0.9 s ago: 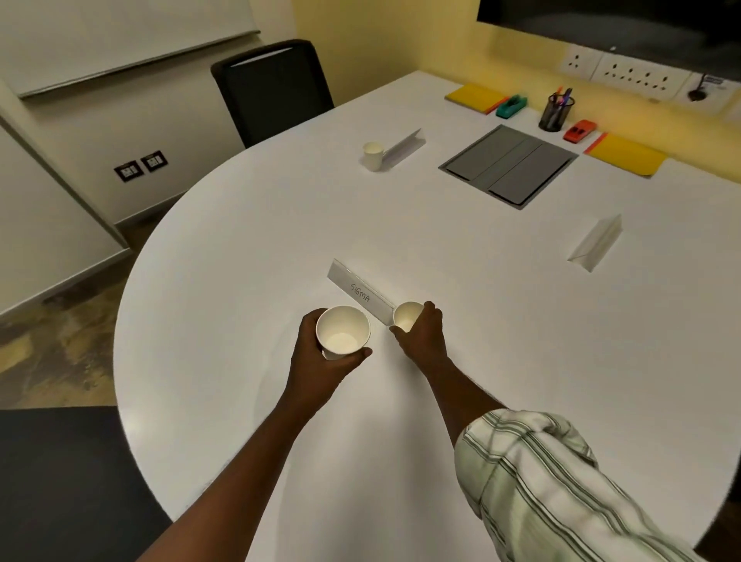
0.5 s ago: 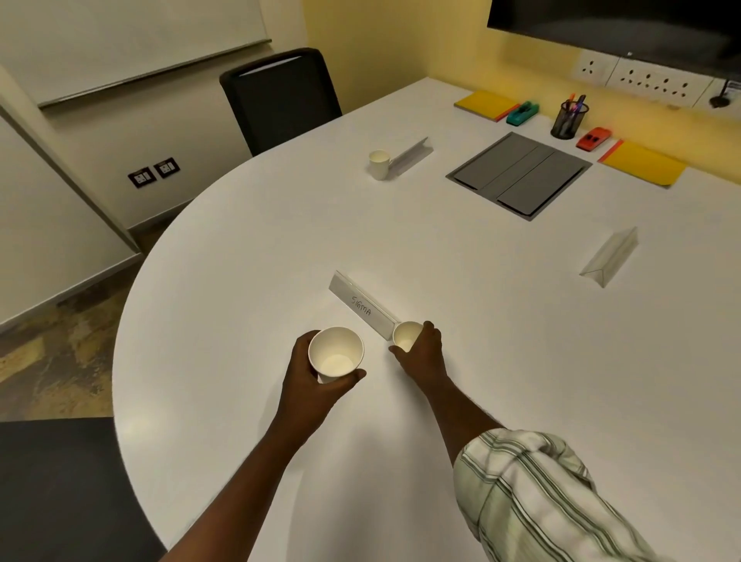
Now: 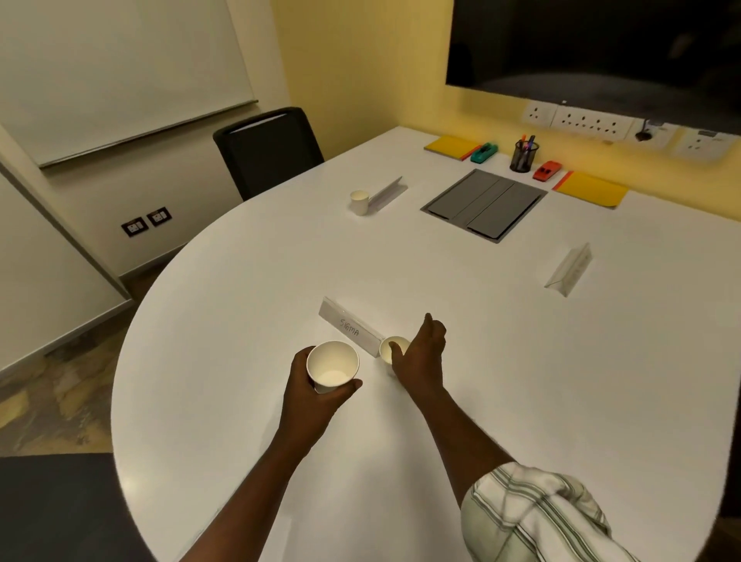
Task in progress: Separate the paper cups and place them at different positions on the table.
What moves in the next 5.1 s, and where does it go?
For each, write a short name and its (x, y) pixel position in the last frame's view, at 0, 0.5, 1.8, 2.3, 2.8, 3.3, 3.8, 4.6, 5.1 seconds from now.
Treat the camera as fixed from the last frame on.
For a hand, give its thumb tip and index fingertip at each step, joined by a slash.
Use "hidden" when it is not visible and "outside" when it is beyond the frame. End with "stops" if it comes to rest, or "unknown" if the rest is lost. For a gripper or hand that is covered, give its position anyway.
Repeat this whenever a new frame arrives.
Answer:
white paper cup: (332, 366) (342, 447) hidden outside outside outside outside (694, 193) (618, 225)
left hand: (359, 384)/(327, 351) (375, 489)/(346, 427) unknown
right hand: (393, 344)/(429, 317) (409, 428)/(435, 392) unknown

